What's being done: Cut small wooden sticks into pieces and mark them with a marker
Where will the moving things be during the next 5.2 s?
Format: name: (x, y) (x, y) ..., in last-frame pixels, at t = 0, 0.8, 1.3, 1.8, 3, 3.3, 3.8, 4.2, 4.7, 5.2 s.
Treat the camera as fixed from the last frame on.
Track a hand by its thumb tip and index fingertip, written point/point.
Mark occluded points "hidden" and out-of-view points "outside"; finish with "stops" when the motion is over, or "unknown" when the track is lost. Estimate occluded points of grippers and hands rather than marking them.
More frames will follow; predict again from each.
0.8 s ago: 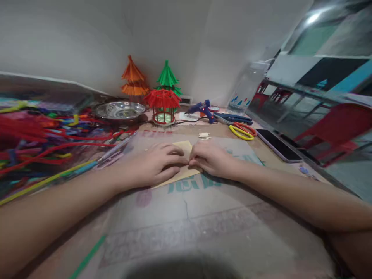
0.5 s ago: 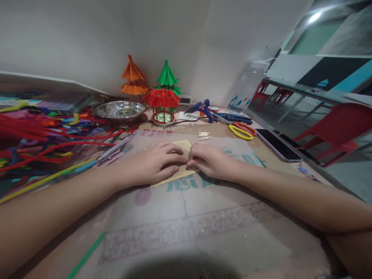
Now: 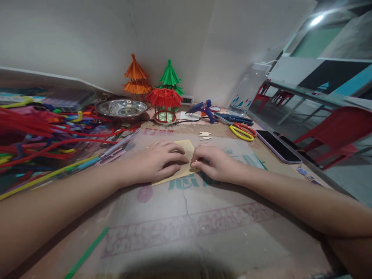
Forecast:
left hand: (179, 167)/(187, 164) (183, 152)/(182, 150) (190, 157)/(190, 158) (190, 151)/(185, 164) (187, 152)/(188, 151) (189, 153)/(185, 158) (188, 152)/(185, 156) (185, 152)/(182, 157) (184, 150)/(182, 157) (181, 149)/(180, 160)
right hand: (190, 160)/(193, 164) (191, 151)/(191, 151) (187, 157)/(186, 164) (185, 161)/(185, 165) (188, 157)/(186, 161) (187, 158)/(186, 162) (186, 158)/(185, 160) (184, 159)/(185, 158) (187, 155)/(187, 155) (188, 146)/(185, 150)

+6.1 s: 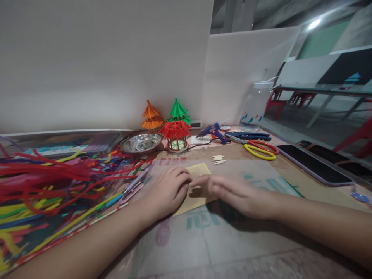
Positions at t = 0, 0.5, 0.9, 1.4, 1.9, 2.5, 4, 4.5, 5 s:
small wooden stick: (209, 176) (209, 178) (209, 180) (209, 183) (209, 185) (207, 189) (206, 189) hidden hidden
left hand: (188, 186)/(194, 185) (190, 187)/(192, 185) (190, 189)/(198, 183) (198, 198)/(202, 189) (199, 197)/(207, 192) stops
right hand: (211, 189)/(213, 204) (218, 178)/(222, 194) (209, 177)/(208, 182) (208, 181)/(211, 186) (208, 182)/(210, 185) (207, 182)/(209, 187) (208, 183)/(210, 188) (207, 179)/(209, 183) (206, 180)/(209, 186)

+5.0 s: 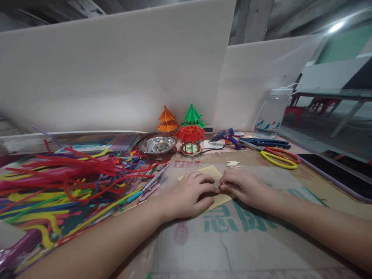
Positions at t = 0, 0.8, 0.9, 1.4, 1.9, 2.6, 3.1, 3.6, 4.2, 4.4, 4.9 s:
left hand: (214, 200)/(220, 196) (214, 200)/(221, 196) (214, 201)/(220, 196) (214, 200)/(222, 196) (214, 200)/(222, 196) (215, 200)/(222, 197) (214, 200)/(222, 197) (214, 200)/(221, 198) (219, 195)/(216, 193) (219, 193)/(216, 192) (212, 185)/(217, 188)
right hand: (221, 184)/(224, 190) (221, 184)/(224, 190) (221, 185)/(223, 191) (221, 184)/(222, 190) (222, 186)/(225, 192) (223, 186)/(225, 192) (222, 188)/(224, 193) (223, 190)/(224, 196) (218, 195)/(220, 194) (217, 197)/(220, 201) (219, 195)/(218, 191)

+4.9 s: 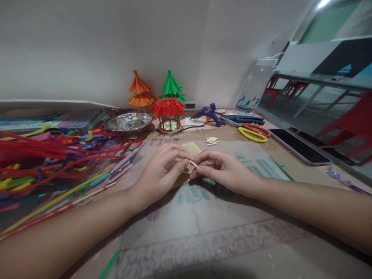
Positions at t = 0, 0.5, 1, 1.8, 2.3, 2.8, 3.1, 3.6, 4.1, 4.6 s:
small wooden stick: (194, 164) (197, 162) (207, 155) (210, 143) hidden hidden hidden hidden hidden hidden
yellow sandpaper sheet: (188, 159) (188, 159) (188, 159) (188, 159) (188, 159) (183, 163) (181, 164) (177, 163) (175, 150) (174, 149)
left hand: (188, 160)/(193, 163) (190, 163)/(190, 168) (190, 166)/(187, 172) (185, 173)/(186, 168) (183, 166)/(184, 163) (169, 159)/(172, 155) (169, 157)/(172, 155) (163, 152)/(172, 154) (166, 149)/(168, 143) (163, 149)/(164, 139)
right hand: (194, 170)/(193, 166) (196, 166)/(194, 162) (202, 157)/(203, 160) (211, 145)/(211, 149) (216, 136)/(213, 135) unknown

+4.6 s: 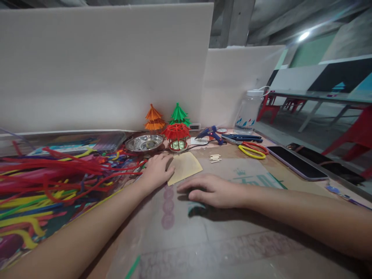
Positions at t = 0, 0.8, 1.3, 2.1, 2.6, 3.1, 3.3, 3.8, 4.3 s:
yellow sandpaper sheet: (183, 167) (152, 133) (176, 154) (146, 144) stops
left hand: (173, 166)/(173, 157) (134, 131)/(135, 123) (156, 137)/(167, 136) (138, 138)/(142, 138) (162, 159)/(164, 163) (150, 143)/(151, 144) (150, 145)/(147, 151) (105, 164)/(103, 159) (121, 173)/(122, 165)
right hand: (186, 202)/(176, 199) (192, 192)/(185, 179) (197, 179)/(190, 173) (189, 182)/(184, 163) (171, 215)/(162, 220) (218, 171)/(214, 173) (210, 170)/(206, 172) (126, 148)/(119, 145) (102, 153)/(96, 142)

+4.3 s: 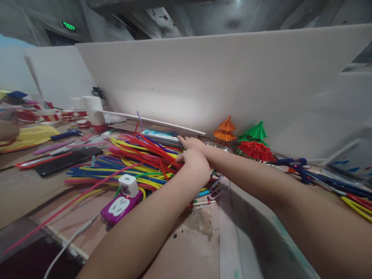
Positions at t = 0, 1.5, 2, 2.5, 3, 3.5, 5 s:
clear plastic case of colored markers: (167, 138) outside (367, 235) outside outside outside (351, 261)
left hand: (203, 174)/(202, 166) (324, 210)/(304, 188) (299, 196)/(276, 186) (309, 201)/(283, 184) (305, 203)/(276, 185) outside/(305, 229) (260, 182)/(278, 162)

